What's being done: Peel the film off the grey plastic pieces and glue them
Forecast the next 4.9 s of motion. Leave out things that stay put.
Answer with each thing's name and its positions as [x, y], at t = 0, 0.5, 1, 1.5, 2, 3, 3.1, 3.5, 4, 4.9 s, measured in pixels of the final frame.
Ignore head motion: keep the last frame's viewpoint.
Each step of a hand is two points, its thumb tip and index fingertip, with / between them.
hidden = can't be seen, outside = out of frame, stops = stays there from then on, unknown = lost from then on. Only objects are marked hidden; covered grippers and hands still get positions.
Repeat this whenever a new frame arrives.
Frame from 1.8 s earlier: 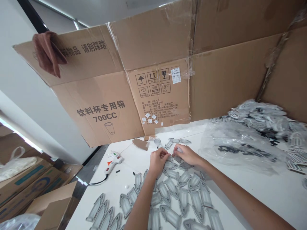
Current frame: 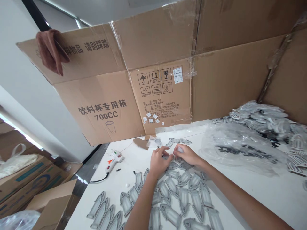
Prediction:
crumpled clear film: hidden hidden hidden hidden hidden hidden hidden [147, 143] [140, 146] [140, 146]
small whitish wad of film: [180, 149] [180, 150] [180, 150] [180, 149] [181, 148] [184, 144] [184, 144] [184, 144] [183, 143] [191, 139]
left hand: [171, 155]/[171, 151] [167, 152]/[169, 151] [158, 143]/[159, 142] [160, 143]/[162, 143] [161, 146]/[163, 145] [156, 146]/[153, 148] [153, 147]/[152, 148] [149, 149]/[150, 148] [180, 146]/[177, 148] [173, 140]/[172, 140]
right hand: [174, 152]/[176, 154] [172, 152]/[177, 155] [173, 152]/[177, 154] [174, 151]/[178, 154] [175, 151]/[177, 152] [176, 145]/[180, 148] [176, 145]/[180, 148] [176, 145]/[180, 148] [175, 146]/[179, 147] [183, 137]/[187, 142]

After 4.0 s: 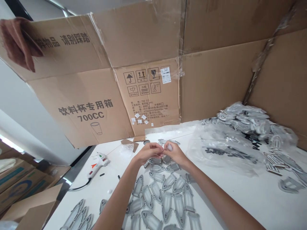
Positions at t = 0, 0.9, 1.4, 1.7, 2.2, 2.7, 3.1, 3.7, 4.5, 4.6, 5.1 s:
small whitish wad of film: [170, 147] [178, 142] [179, 142] [179, 145] [178, 145] [180, 140] [182, 140] [185, 142] stops
left hand: [165, 150]/[163, 151] [161, 143]/[160, 143] [160, 145]/[161, 145] [159, 146]/[161, 147] [171, 142]/[170, 142] [174, 140]/[172, 139] [170, 139]/[168, 140] [165, 138]/[163, 138] [165, 140]/[163, 139] [165, 140]/[163, 139] [177, 138]/[176, 140]
right hand: [161, 150]/[166, 150] [171, 140]/[174, 145] [170, 140]/[175, 144] [174, 138]/[176, 142] [173, 142]/[176, 141] [172, 141]/[174, 140] [172, 140]/[176, 140] [178, 140]/[180, 141] [179, 140]/[181, 141] [179, 140]/[181, 141] [176, 137]/[180, 140]

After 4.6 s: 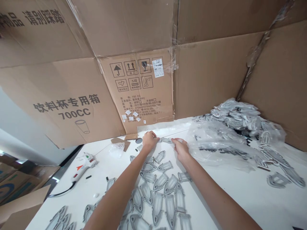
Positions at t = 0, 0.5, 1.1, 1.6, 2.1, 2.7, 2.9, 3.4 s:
left hand: [158, 139]/[156, 138] [170, 138]/[169, 139] [163, 136]/[165, 135] [166, 141]/[170, 141] [166, 141]/[170, 143] [166, 143]/[170, 144] stops

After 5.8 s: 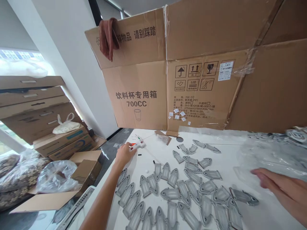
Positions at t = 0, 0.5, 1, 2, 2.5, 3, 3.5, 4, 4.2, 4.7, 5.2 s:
white hot glue gun: [138, 144] [134, 118] [161, 136] [185, 130] [175, 139] [171, 146] [172, 147] [168, 153] [166, 156] [165, 158] [166, 155]
grey pointed plastic piece: [122, 177] [122, 177] [122, 177] [120, 178] [128, 161] [144, 153] [145, 155] [143, 155] stops
left hand: [135, 149]/[132, 147] [131, 126]/[130, 128] [155, 154]/[154, 150] [122, 179]/[117, 181] [131, 160]/[125, 163] [146, 154]/[146, 155] [146, 155]/[146, 157] [145, 155]/[142, 155] stops
right hand: [254, 176]/[244, 173] [152, 155]/[146, 154] [151, 140]/[152, 140] [175, 134]/[172, 134] [168, 143]/[167, 146] [165, 152]/[166, 157] [166, 152]/[163, 159] unknown

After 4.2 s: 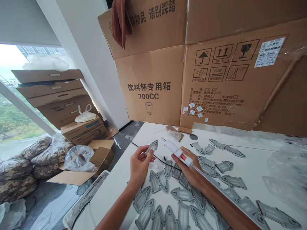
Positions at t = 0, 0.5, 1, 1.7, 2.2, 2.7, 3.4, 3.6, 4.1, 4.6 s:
white hot glue gun: [178, 153] [176, 155] [178, 151] [169, 158] [167, 159] [168, 161] [182, 151] [177, 155] [178, 155] [174, 156]
right hand: [173, 154]/[179, 162] [171, 157]/[172, 162] [172, 155]/[173, 160] [169, 162]/[172, 168] [171, 163]/[172, 169] [172, 163]/[174, 170] [174, 152]/[181, 162] [170, 156]/[178, 166] [170, 155]/[178, 167] [167, 157]/[177, 167]

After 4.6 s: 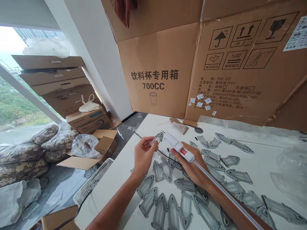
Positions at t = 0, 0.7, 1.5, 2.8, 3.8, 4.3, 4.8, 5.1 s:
white hot glue gun: [179, 147] [174, 151] [174, 153] [175, 150] [181, 143] [184, 142] [188, 142] [179, 148]
grey pointed plastic piece: [157, 139] [156, 138] [156, 138] [156, 137] [151, 136] [156, 136] [151, 138] [148, 139]
left hand: [158, 141]/[156, 139] [157, 140]/[154, 139] [158, 141]/[154, 139] [157, 141]/[154, 138] [153, 137]/[149, 136] [157, 139]/[152, 135] [158, 139]/[155, 137] [153, 138]/[150, 138]
right hand: [173, 148]/[182, 159] [170, 153]/[178, 162] [175, 156]/[178, 162] [173, 153]/[180, 163] [174, 145]/[174, 156] unknown

